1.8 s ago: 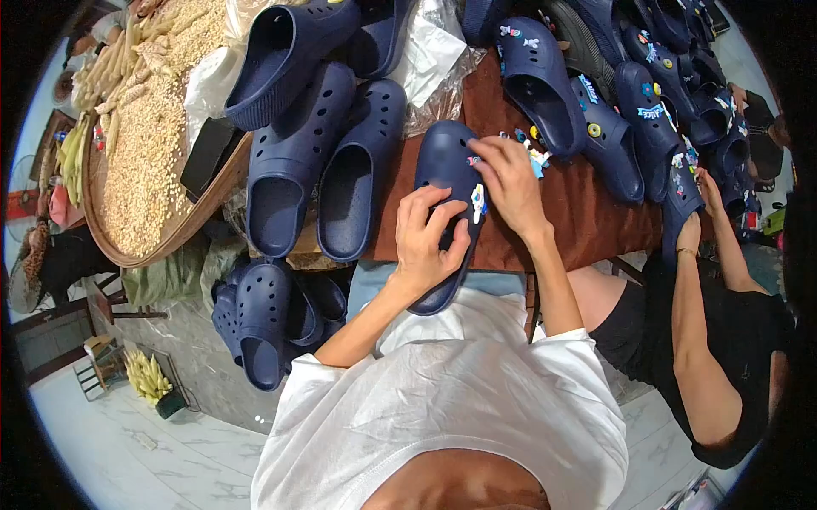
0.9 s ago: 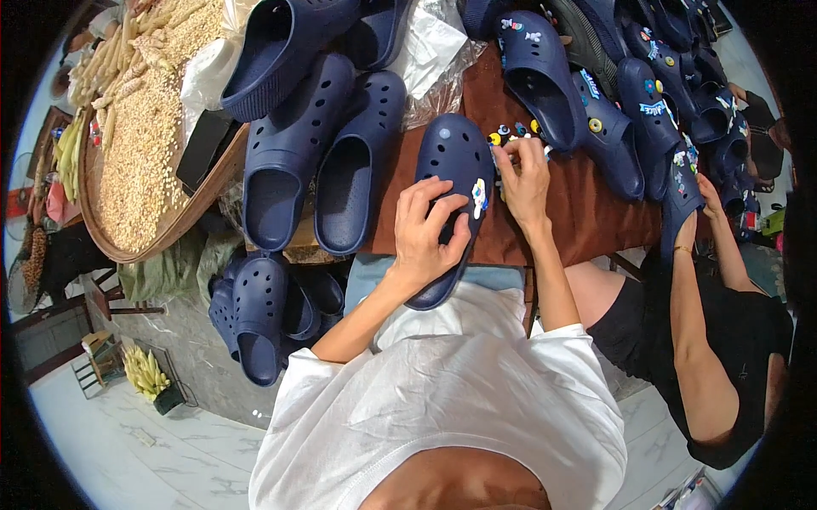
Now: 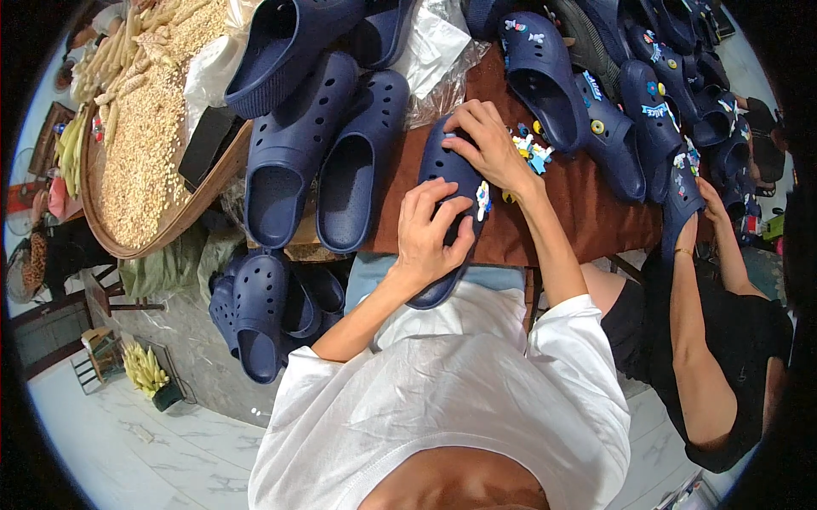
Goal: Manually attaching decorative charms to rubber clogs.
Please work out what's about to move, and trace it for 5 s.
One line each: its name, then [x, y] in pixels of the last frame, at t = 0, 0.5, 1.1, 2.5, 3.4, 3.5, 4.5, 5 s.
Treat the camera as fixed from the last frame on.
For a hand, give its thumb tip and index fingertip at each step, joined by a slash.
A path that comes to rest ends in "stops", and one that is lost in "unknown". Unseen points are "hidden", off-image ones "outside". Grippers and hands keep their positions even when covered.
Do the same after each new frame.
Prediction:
navy rubber clog: [447, 204] [449, 206] [451, 205] [453, 203] [447, 201] [447, 199] [452, 111] [448, 114]
navy clog with colorful charms: [383, 29] [383, 29] [383, 29] [383, 29] [383, 29] [383, 29] [383, 29] outside
left hand: [461, 219]/[464, 202] [462, 217]/[466, 203] [459, 213]/[463, 202] [447, 199]/[450, 189] [427, 213]/[417, 175] [422, 215]/[414, 179] [439, 102]/[423, 62] [418, 40]/[392, 13]
right hand: [447, 141]/[453, 128] [443, 136]/[455, 128] [491, 140]/[502, 141] [507, 204]/[500, 190] [513, 188]/[512, 179] [511, 189]/[509, 180] [469, 176]/[474, 160] [445, 179]/[474, 149]

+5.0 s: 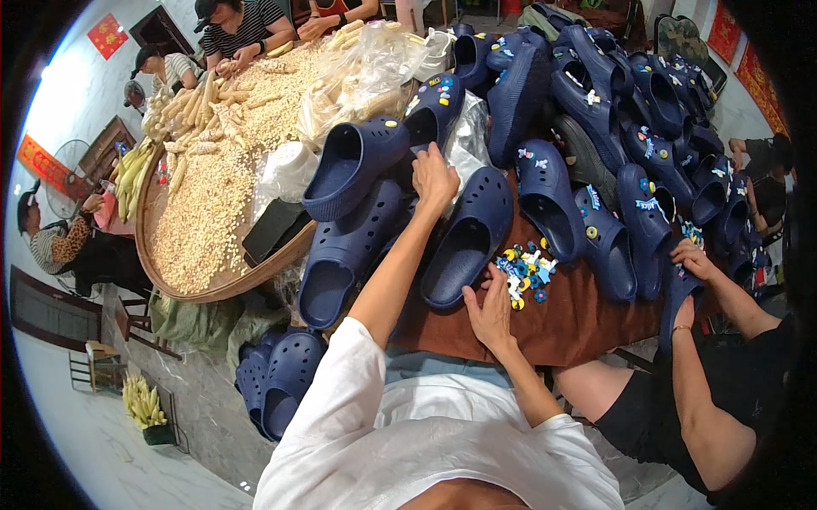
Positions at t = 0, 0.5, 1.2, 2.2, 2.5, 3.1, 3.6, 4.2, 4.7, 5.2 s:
navy rubber clog: [470, 235] [473, 236] [477, 187] [422, 199] stops
navy clog with colorful charms: [431, 119] [439, 117] [364, 183] [459, 301] [449, 317] stops
left hand: [449, 169]/[429, 143] [439, 142]/[436, 130] [338, 264]/[347, 227] [449, 368]/[455, 345] [461, 379]/[461, 354] [455, 331]/[459, 305] [443, 332]/[466, 309] [444, 335]/[468, 314] unknown
right hand: [465, 289]/[490, 264] [456, 292]/[490, 262] [498, 223]/[514, 199] [518, 258]/[510, 249] [492, 265]/[490, 249] [470, 295]/[490, 303] [484, 298]/[493, 300] [490, 299]/[496, 305] [473, 297]/[499, 299] [489, 292]/[498, 300]

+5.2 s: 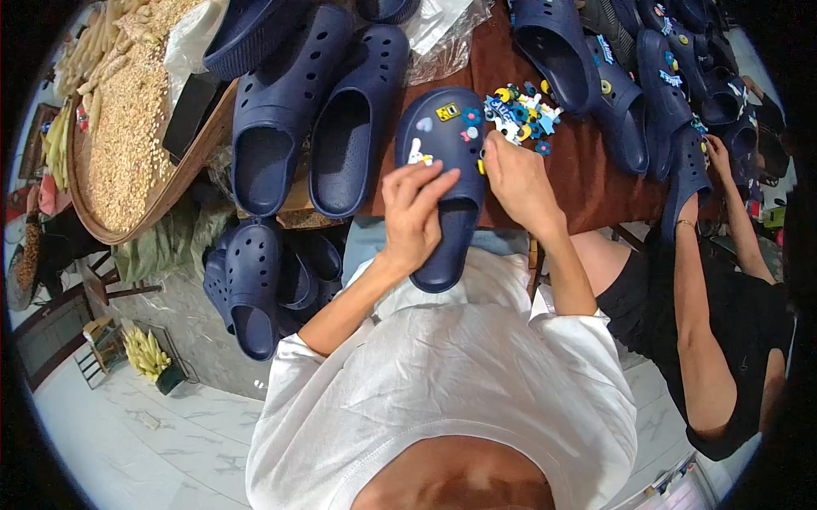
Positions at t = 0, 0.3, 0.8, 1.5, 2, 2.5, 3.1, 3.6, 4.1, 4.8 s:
left hand: [424, 200]/[453, 173] [429, 202]/[458, 176] [428, 204]/[458, 176] [429, 202]/[459, 174] [412, 194]/[413, 165] [443, 162]/[420, 139] [437, 174]/[418, 154] [434, 171]/[417, 162] [438, 173]/[426, 160] [457, 199]/[446, 166]
right hand: [485, 142]/[494, 153] [509, 127]/[511, 133] [479, 158]/[494, 174] [515, 128]/[507, 140] [483, 147]/[487, 140] [468, 170]/[465, 164] [476, 175]/[468, 171] [483, 177]/[469, 173] [473, 176]/[468, 165] [521, 118]/[531, 110]

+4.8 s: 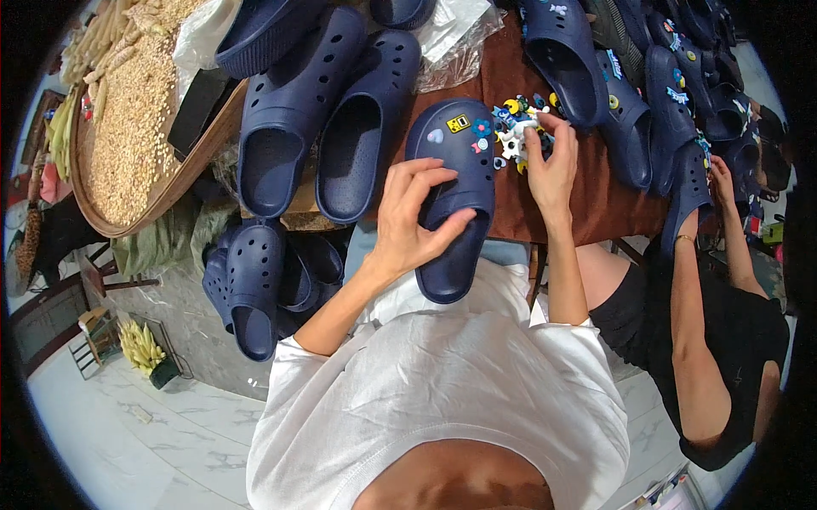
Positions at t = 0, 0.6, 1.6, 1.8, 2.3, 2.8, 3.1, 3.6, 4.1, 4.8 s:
blue flower charm: [481, 127] [481, 127] [481, 127] [481, 127] [479, 129] [474, 112] [470, 99] [462, 74] stops
left hand: [461, 209]/[451, 176] [443, 210]/[463, 185] stops
right hand: [525, 129]/[536, 121] [474, 141]/[494, 147] [528, 126]/[531, 129] [521, 120]/[523, 120] [461, 136]/[497, 132] [476, 129]/[489, 123] [523, 117]/[523, 112] [462, 140]/[463, 112] [449, 134]/[468, 124] [447, 133]/[457, 100]

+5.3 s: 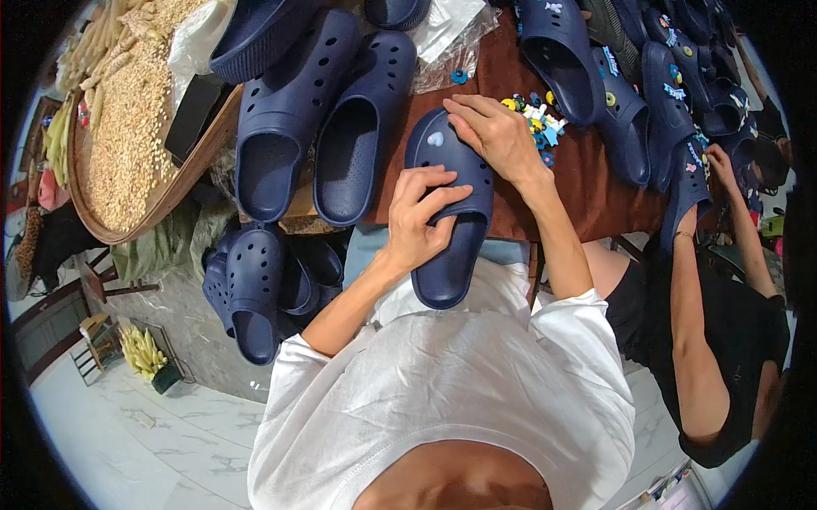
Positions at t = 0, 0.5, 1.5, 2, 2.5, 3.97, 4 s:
left hand: [445, 212]/[465, 190] [445, 212]/[464, 192] [446, 208]/[465, 190] [455, 214]/[463, 184] [474, 131]/[456, 104] [453, 112]/[439, 125] [452, 112]/[438, 126]
right hand: [450, 120]/[451, 103] [471, 107]/[464, 97] [468, 130]/[473, 123] [507, 116]/[508, 104] [489, 125]/[480, 109] [479, 125]/[477, 111] [479, 125]/[477, 110]

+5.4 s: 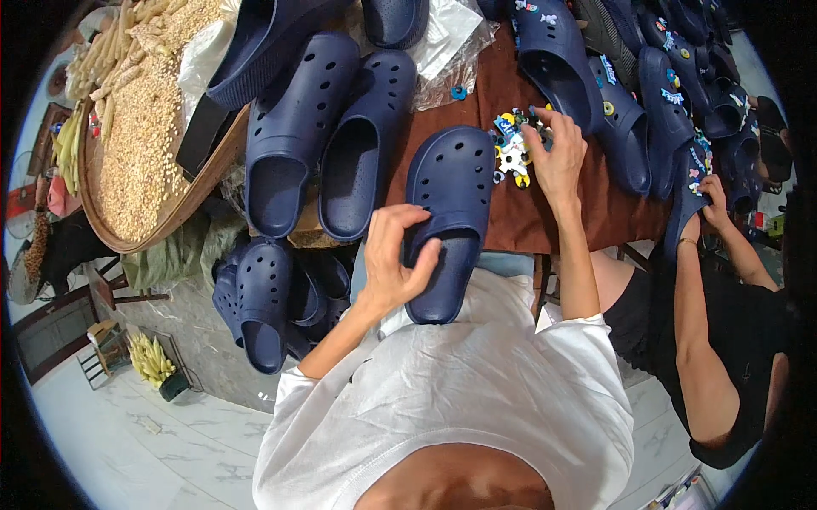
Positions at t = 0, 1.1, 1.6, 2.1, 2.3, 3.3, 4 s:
navy clog with colorful charms: [447, 219] [446, 222] [458, 137] [494, 20] outside outside outside
navy clog with cartoon charms: [558, 65] [558, 65] [558, 65] [558, 65] [558, 65] [558, 62] [488, 144]
left hand: [428, 236]/[424, 215] [423, 232]/[430, 205] [425, 157]/[431, 130] [440, 182]/[443, 160] [441, 198]/[449, 180] [440, 197]/[450, 181] [423, 182]/[420, 154]
right hand: [531, 126]/[538, 113] [516, 125]/[516, 113] [462, 245]/[490, 189] [524, 89]/[538, 59] [513, 30]/[528, 6] [578, 68]/[583, 32] [525, 173]/[540, 120]

